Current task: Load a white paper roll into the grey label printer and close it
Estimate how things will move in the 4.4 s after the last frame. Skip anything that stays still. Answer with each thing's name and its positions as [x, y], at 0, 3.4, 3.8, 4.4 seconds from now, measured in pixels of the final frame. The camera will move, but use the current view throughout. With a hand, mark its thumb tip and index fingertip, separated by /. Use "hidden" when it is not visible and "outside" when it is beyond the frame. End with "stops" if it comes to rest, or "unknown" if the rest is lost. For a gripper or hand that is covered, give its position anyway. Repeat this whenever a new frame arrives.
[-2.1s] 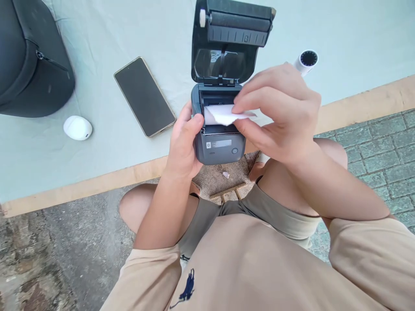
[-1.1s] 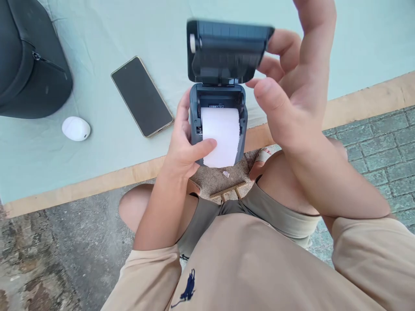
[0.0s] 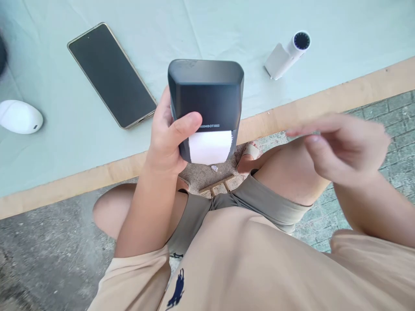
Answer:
grey label printer: [206, 111] [203, 110] [199, 106] [203, 98]
white paper roll with small core: [210, 145] [208, 146] [203, 136] [205, 122]
left hand: [201, 124]/[200, 83] [193, 108]/[205, 84] [157, 81]/[198, 84] [156, 85]/[188, 91]

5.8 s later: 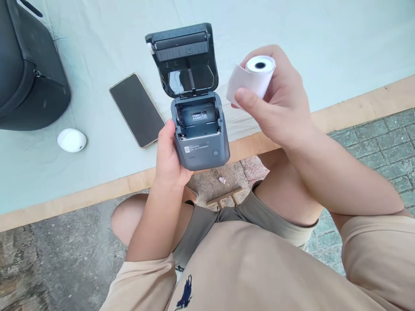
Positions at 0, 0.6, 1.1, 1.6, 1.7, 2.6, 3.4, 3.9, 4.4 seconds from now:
grey label printer: [199, 123] [194, 119] [198, 120] [199, 121] [200, 122] [200, 127] [202, 129] [195, 138] [199, 139]
white paper roll with small core: [255, 78] [234, 104] stops
white paper roll with wide black core: [274, 89] [274, 89] [277, 80] [299, 38] [292, 27] [202, 128] [207, 136] [202, 164] [204, 161]
left hand: [167, 114]/[198, 114] [161, 114]/[190, 112] [165, 111]/[193, 111] [169, 113]/[195, 113] [170, 113]/[198, 113] [183, 124]/[191, 115] [208, 148]/[193, 108] [185, 136]/[195, 117] [172, 126]/[195, 118]
right hand: [234, 96]/[243, 78] [292, 65]/[309, 32] [262, 94]/[280, 54] [284, 52]/outside [271, 63]/outside [200, 132]/[207, 137] [226, 104]/[214, 31] [206, 139]/[196, 110] [201, 143]/[190, 105]

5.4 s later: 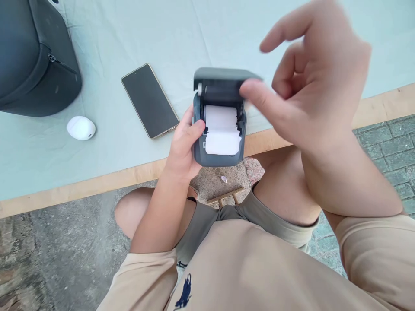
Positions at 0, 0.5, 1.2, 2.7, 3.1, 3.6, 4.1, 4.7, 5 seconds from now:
grey label printer: [220, 123] [224, 121] [209, 114] [221, 120] [219, 116] [213, 116] [216, 116] [215, 126] [215, 123]
white paper roll with small core: [248, 97] [248, 97] [248, 97] [237, 106] [223, 112] [213, 122] [217, 124] [220, 154] [221, 148]
white paper roll with wide black core: [221, 121] [226, 125] hidden [284, 68] stops
left hand: [202, 115]/[213, 101] [210, 121]/[215, 102] [184, 108]/[203, 104] [206, 114]/[213, 100] [205, 114]/[211, 99] [212, 127]/[204, 104] [219, 135]/[206, 104] [208, 120]/[206, 103] [202, 110]/[212, 103]
right hand: [236, 96]/[252, 57] [230, 125]/[226, 114] unknown

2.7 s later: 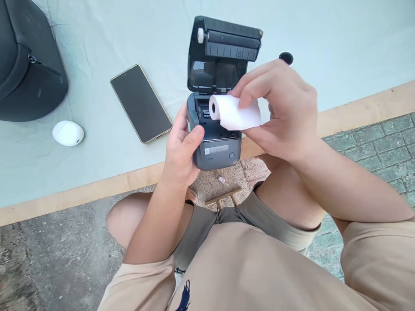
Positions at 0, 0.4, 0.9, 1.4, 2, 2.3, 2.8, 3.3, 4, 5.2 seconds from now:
grey label printer: [215, 123] [214, 118] [207, 118] [210, 119] [209, 130] [209, 126] [213, 132] [215, 120] [214, 125] [209, 120]
white paper roll with small core: [232, 110] [217, 116] [209, 126] [211, 128] [215, 159] [216, 153] [213, 159] [215, 124] [264, 77] [250, 100]
white paper roll with wide black core: [285, 60] [285, 60] [285, 60] [285, 60] [285, 60] [285, 60] [285, 60] hidden hidden [276, 62]
left hand: [200, 118]/[207, 102] [198, 117]/[204, 101] [206, 131]/[197, 106] [214, 139]/[200, 106] [201, 124]/[200, 105] [194, 114]/[205, 105] [180, 113]/[200, 112] [192, 113]/[207, 107] [195, 119]/[207, 107] [186, 114]/[204, 101]
right hand: [237, 115]/[241, 111] [228, 115]/[231, 122] [223, 132]/[227, 121] unknown

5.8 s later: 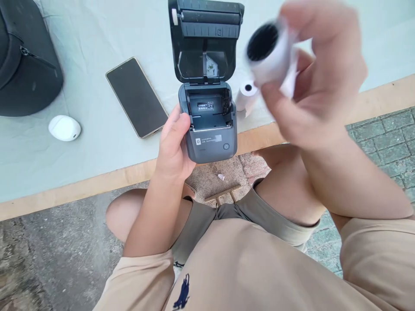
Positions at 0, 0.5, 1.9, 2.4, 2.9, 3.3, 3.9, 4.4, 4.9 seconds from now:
grey label printer: [207, 114] [206, 115] [209, 122] [207, 125] [210, 124] [210, 123] [209, 121] [212, 116] [207, 114]
white paper roll with wide black core: [271, 54] [213, 118] [217, 144] [212, 153] [216, 149] [217, 148] [213, 144] [215, 120] hidden
left hand: [187, 107]/[201, 98] [191, 114]/[197, 109] [212, 133]/[200, 105] [203, 127]/[202, 103] [180, 106]/[204, 104] [173, 104]/[203, 106] [174, 103]/[201, 101] [189, 108]/[206, 103] [180, 104]/[201, 103]
right hand: [272, 82]/[270, 19] [219, 124]/[210, 116] [238, 99]/[225, 61] [216, 125]/[225, 110] [222, 123]/[227, 108] [221, 122]/[227, 106] [222, 128]/[228, 99] [223, 114]/[220, 108] unknown

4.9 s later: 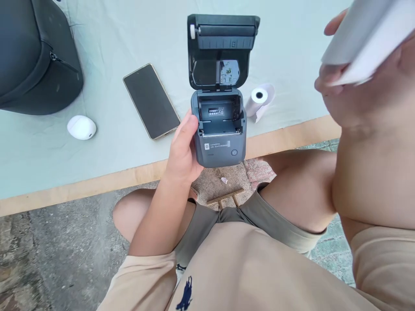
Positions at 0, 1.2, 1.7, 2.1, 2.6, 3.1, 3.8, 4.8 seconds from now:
white paper roll with small core: [257, 101] [259, 96] [241, 99] [222, 114] [217, 126] [227, 127] [224, 154] [228, 152]
left hand: [194, 109]/[213, 109] [191, 110]/[214, 107] [205, 116]/[215, 106] [208, 122]/[213, 108] [216, 134]/[210, 107] [226, 138]/[216, 109] [213, 124]/[213, 106] [182, 108]/[214, 109]

